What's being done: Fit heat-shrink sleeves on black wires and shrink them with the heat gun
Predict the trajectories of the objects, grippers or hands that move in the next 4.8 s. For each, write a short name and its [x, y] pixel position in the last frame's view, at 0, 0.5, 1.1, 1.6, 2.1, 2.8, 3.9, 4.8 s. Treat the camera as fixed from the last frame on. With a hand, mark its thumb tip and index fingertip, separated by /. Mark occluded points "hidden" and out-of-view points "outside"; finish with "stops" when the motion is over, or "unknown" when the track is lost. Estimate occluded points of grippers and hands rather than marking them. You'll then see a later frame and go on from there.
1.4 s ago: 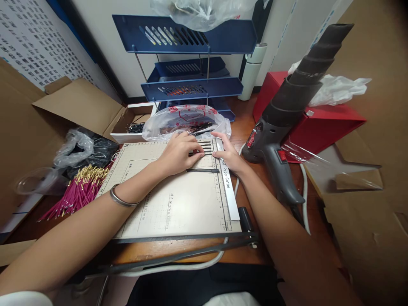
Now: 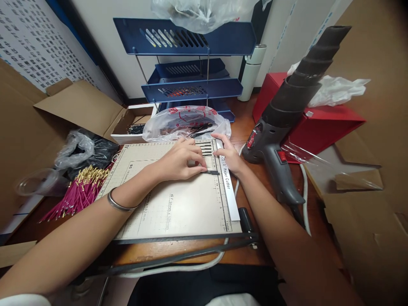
black wire with sleeve: [207, 171] [206, 163] [205, 159] stops
black wire with sleeve: [206, 171] [206, 171] [206, 171] [206, 171] [206, 171] [208, 171] [205, 162] [206, 162]
left hand: [207, 170]/[205, 172] [205, 163]/[204, 165] [203, 159]/[200, 161] [204, 157]/[201, 159] [204, 158]/[201, 159] [211, 169]/[206, 171] [204, 161]/[202, 162] [206, 161]/[203, 162]
right hand: [214, 153]/[211, 136] [214, 153]/[211, 136] [215, 156]/[210, 136] [215, 158]/[209, 136] [214, 158]/[209, 136] [215, 155]/[210, 137] [214, 162]/[207, 137] [214, 162]/[207, 137]

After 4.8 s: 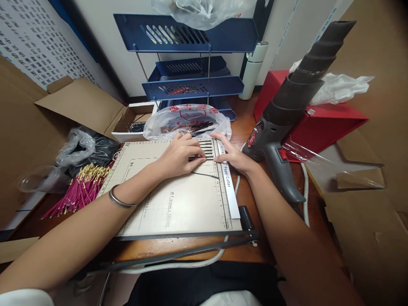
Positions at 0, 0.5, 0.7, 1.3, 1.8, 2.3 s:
black wire with sleeve: [206, 175] [206, 175] [206, 175] [206, 176] [206, 173] [206, 165]
left hand: [206, 159]/[204, 160] [206, 159]/[204, 160] [206, 158]/[204, 160] [208, 167]/[205, 166] [207, 172]/[204, 174] [204, 164]/[201, 165]

